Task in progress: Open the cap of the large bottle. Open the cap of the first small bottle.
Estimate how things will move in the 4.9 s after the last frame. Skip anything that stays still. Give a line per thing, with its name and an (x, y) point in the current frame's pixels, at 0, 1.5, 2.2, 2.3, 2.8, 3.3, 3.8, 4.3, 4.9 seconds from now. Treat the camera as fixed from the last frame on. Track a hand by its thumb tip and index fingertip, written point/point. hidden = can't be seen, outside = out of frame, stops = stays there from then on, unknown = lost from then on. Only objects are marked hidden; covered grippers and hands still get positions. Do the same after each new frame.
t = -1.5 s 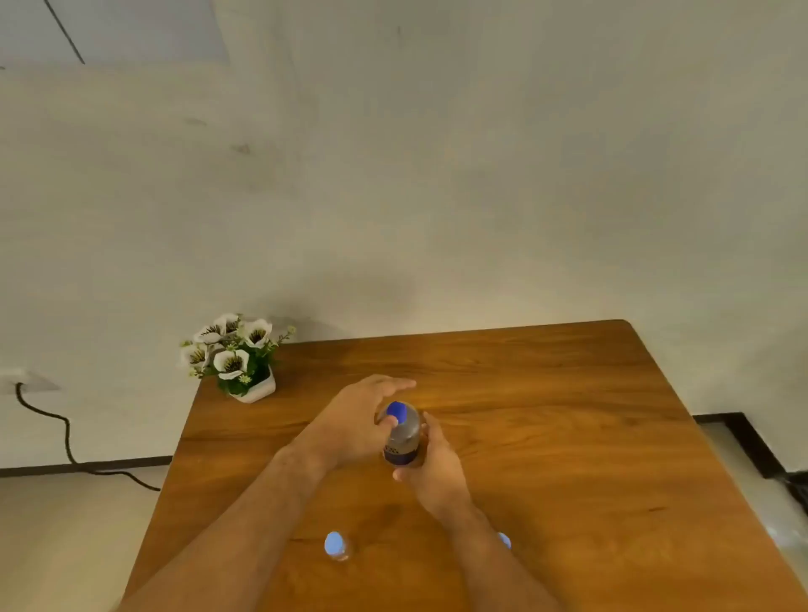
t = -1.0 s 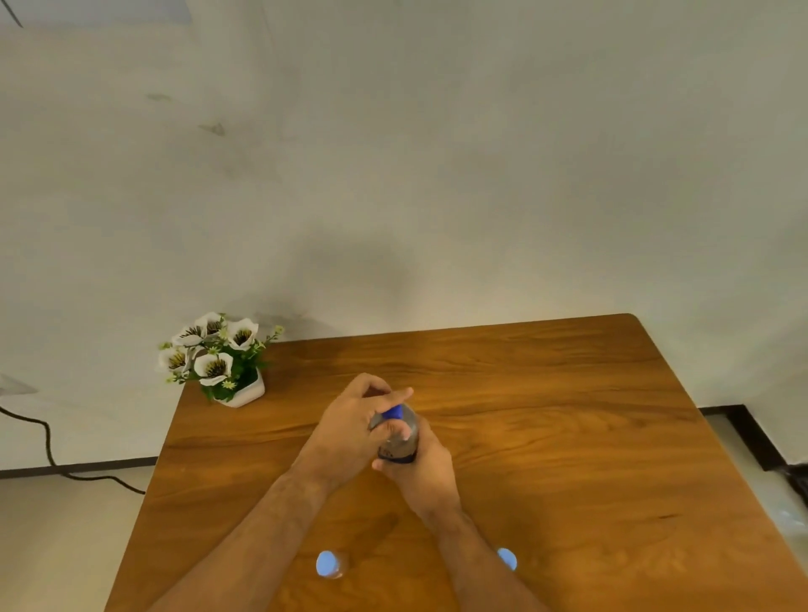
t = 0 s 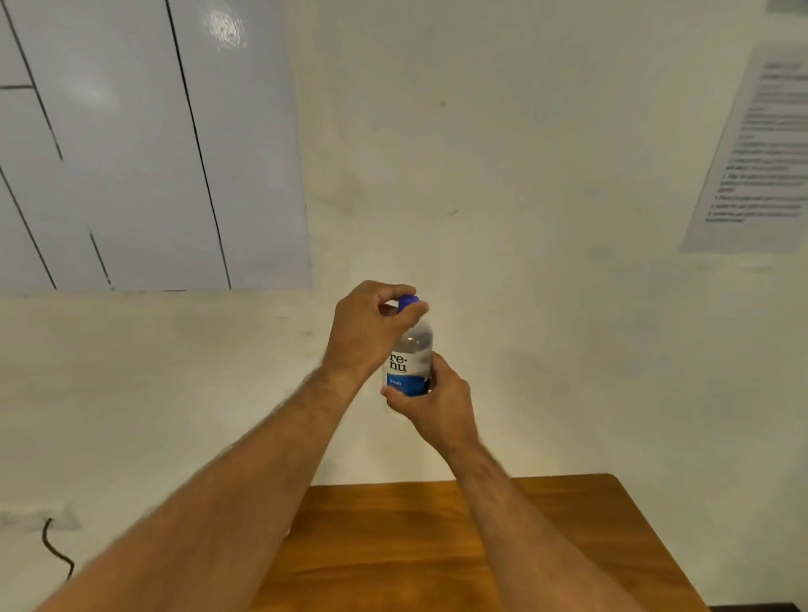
large clear solution bottle with blue label: (409, 358) (417, 330) (419, 381) (417, 399) (409, 499) (406, 546) (406, 559) (406, 570) (408, 580)
dark blue bottle cap: (408, 303) (415, 273) (372, 329) (367, 353) (355, 493) (361, 573) (362, 607) stops
left hand: (420, 302)/(414, 286) (428, 280)/(429, 253) (382, 334)/(373, 305) (373, 361)/(372, 338) (367, 504)/(357, 482) (368, 591)/(369, 562) outside/(365, 594) outside/(343, 588) outside
right hand: (382, 390)/(410, 357) (392, 364)/(423, 326) (393, 410)/(425, 370) (394, 427)/(424, 387) (389, 532)/(418, 490) (392, 592)/(419, 552) (393, 609)/(422, 561) outside/(445, 569) outside

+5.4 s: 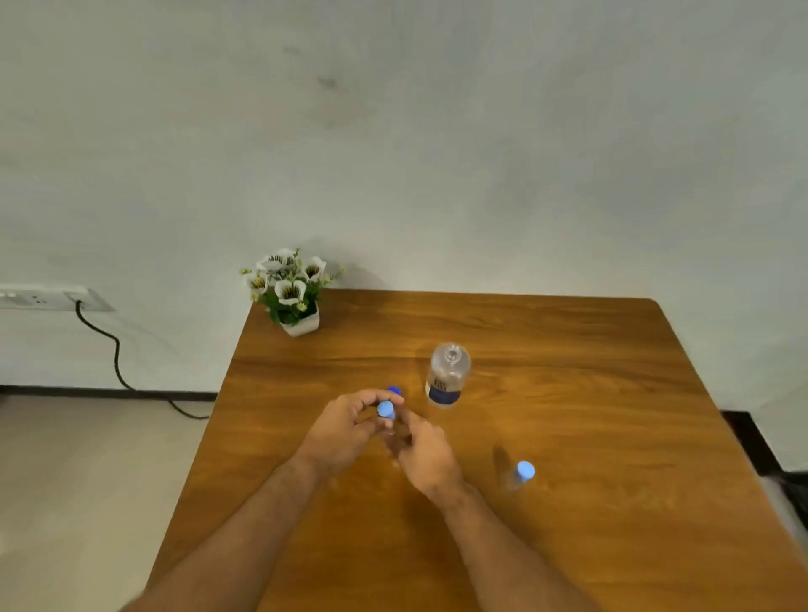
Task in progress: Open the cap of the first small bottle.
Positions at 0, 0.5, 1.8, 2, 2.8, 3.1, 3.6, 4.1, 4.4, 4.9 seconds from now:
small clear bottle: (386, 424) (413, 259) outside outside outside (475, 94) (414, 255) (394, 374) (386, 437) (388, 458)
small light blue cap: (385, 409) (421, 219) outside outside outside (413, 22) (362, 234) (357, 377) (351, 437) (350, 461)
left hand: (389, 422)/(406, 401) (424, 232)/(445, 211) outside outside outside (417, 27)/outside (364, 236)/(372, 214) (366, 392)/(362, 368) (357, 448)/(356, 423) (356, 467)/(354, 444)
right hand: (388, 439)/(381, 409) (408, 283)/(402, 246) (506, 20)/outside (505, 23)/outside (500, 49)/outside (455, 137)/(470, 93) (403, 272)/(411, 247) (379, 390)/(386, 361) (378, 447)/(379, 424) (379, 472)/(380, 443)

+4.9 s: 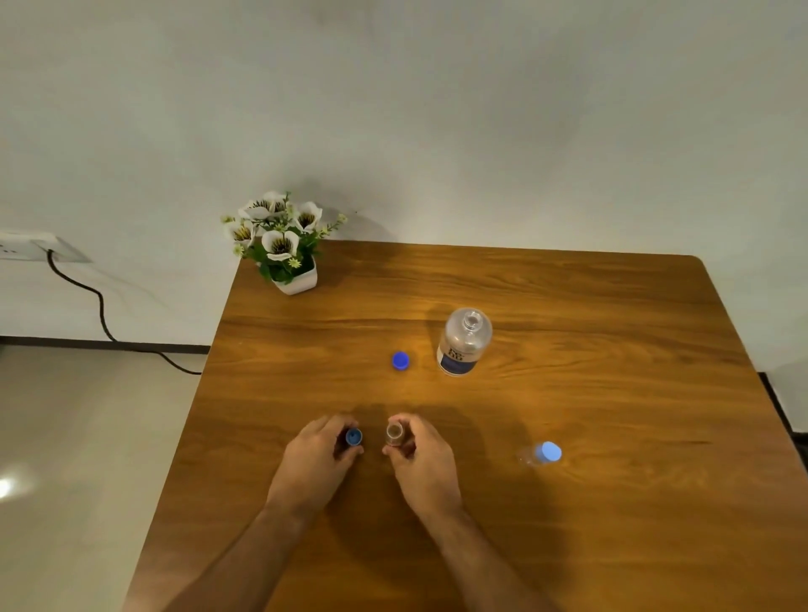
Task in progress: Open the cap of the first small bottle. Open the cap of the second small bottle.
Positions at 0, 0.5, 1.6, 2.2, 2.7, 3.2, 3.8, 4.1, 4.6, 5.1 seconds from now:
small clear bottle: (535, 456) (535, 456) (535, 456) (563, 371) (651, 113) outside outside outside outside outside
small light blue cap: (549, 452) (549, 452) (549, 452) (573, 350) (713, 20) outside outside outside outside outside
left hand: (359, 443)/(357, 418) (324, 449)/(324, 391) (522, 459)/(529, 429) (596, 379)/(591, 332) (730, 25)/outside outside unknown
right hand: (385, 449)/(386, 418) (414, 451)/(399, 408) (537, 476)/(542, 426) (551, 383)/(543, 365) (622, 151)/(616, 108) outside outside outside outside (720, 28)/outside

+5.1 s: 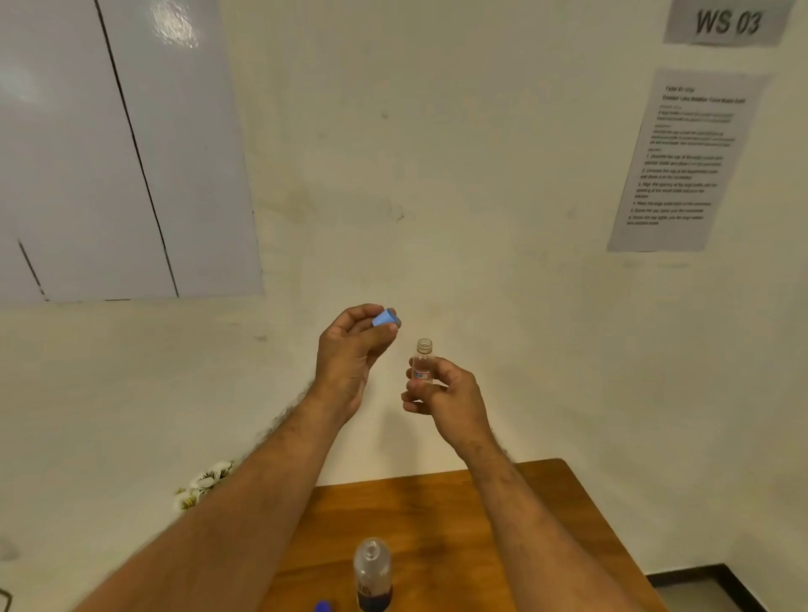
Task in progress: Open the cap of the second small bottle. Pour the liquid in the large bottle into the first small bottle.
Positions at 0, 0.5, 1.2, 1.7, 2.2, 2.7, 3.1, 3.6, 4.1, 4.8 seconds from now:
large clear solution bottle with blue label: (372, 577) (372, 577) (372, 577) (372, 577) (372, 577) (372, 577) (366, 569) (359, 567) (351, 545) (354, 525)
small clear bottle: outside outside outside outside outside outside outside outside (305, 539) (314, 508)
small clear bottle: (422, 362) (433, 424) (449, 574) outside outside stops
small light blue cap: (384, 319) (393, 415) (415, 572) outside outside stops
left hand: (392, 328)/(382, 308) (406, 423)/(397, 403) (426, 584)/(418, 557) outside outside outside/(374, 602) outside outside (320, 543)/(319, 530) (344, 510)/(337, 505)
right hand: (413, 383)/(411, 360) (424, 441)/(428, 420) (442, 594)/(443, 564) outside outside (441, 604)/(432, 576) (356, 610)/(391, 538) (348, 597)/(377, 545) (349, 574)/(370, 507) (356, 548)/(362, 463)

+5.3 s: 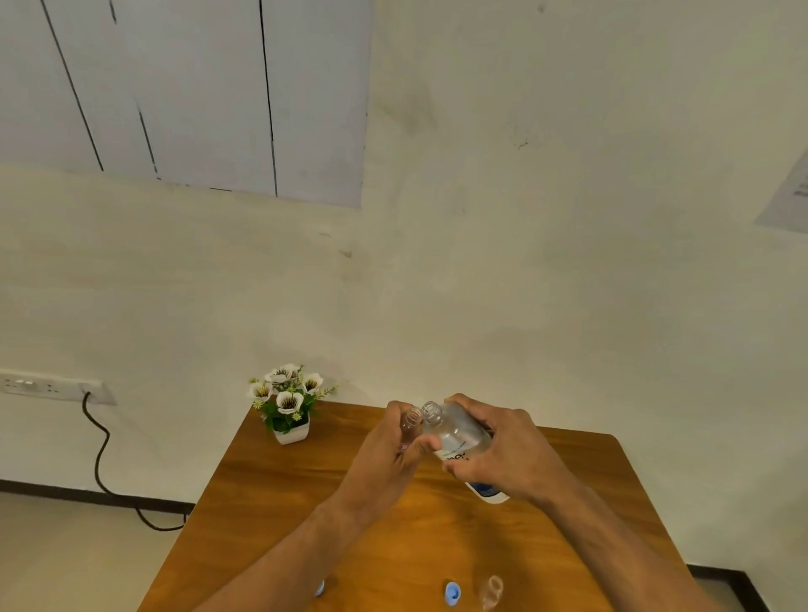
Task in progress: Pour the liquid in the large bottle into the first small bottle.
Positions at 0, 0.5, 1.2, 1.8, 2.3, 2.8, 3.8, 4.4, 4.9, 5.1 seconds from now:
large clear solution bottle with blue label: (465, 445) (471, 446) (477, 444) (479, 449) (478, 451) (477, 450) (478, 455) (473, 462) (447, 483) (435, 484)
small clear bottle: (409, 425) (410, 430) (410, 431) (410, 437) (408, 438) (406, 437) (406, 440) (403, 449) (396, 451) (386, 463)
left hand: (445, 436)/(425, 426) (446, 441)/(425, 435) (444, 440)/(427, 435) (444, 448)/(431, 436) (443, 449)/(427, 437) (439, 449)/(427, 433) (437, 456)/(426, 437) (436, 465)/(423, 449) (413, 460)/(415, 454) (401, 469)/(403, 465)
right hand: (444, 469)/(448, 396) (454, 464)/(448, 400) (457, 458)/(446, 390) (455, 466)/(445, 402) (453, 469)/(443, 400) (453, 469)/(443, 400) (451, 473)/(441, 408) (452, 481)/(440, 412) (420, 499)/(429, 433) (410, 499)/(429, 443)

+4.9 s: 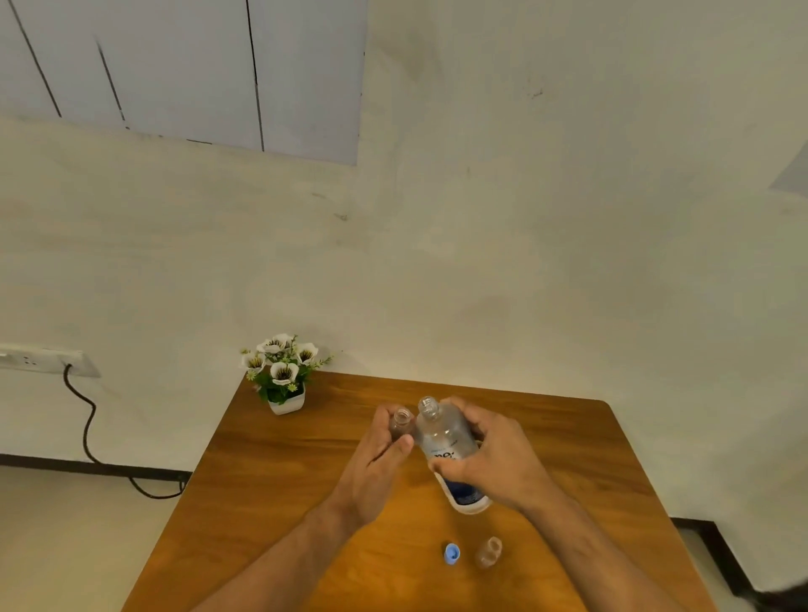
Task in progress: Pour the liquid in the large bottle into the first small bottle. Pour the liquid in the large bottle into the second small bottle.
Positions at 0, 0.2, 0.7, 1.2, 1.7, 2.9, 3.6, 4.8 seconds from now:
large clear solution bottle with blue label: (452, 454) (439, 456) (427, 484) (421, 506) (418, 516) (493, 457) (549, 483) (498, 434)
small clear bottle: (400, 424) (390, 436) (373, 506) (353, 539) (344, 544) hidden (349, 550) (349, 550)
small clear bottle: (489, 551) (489, 551) (489, 551) (489, 551) (489, 551) (489, 551) (497, 543) (443, 416)
left hand: (418, 433)/(418, 425) (406, 441)/(406, 437) (389, 520)/(385, 488) (367, 552)/(365, 516) (355, 555)/(354, 522) (443, 513)/(442, 461) (511, 557)/(507, 529) (474, 425)/(463, 410)
right hand: (426, 472)/(433, 405) (415, 470)/(432, 414) (401, 500)/(437, 450) (396, 526)/(432, 476) (395, 536)/(429, 484) (468, 466)/(507, 421) (528, 493)/(560, 450) (469, 459)/(475, 395)

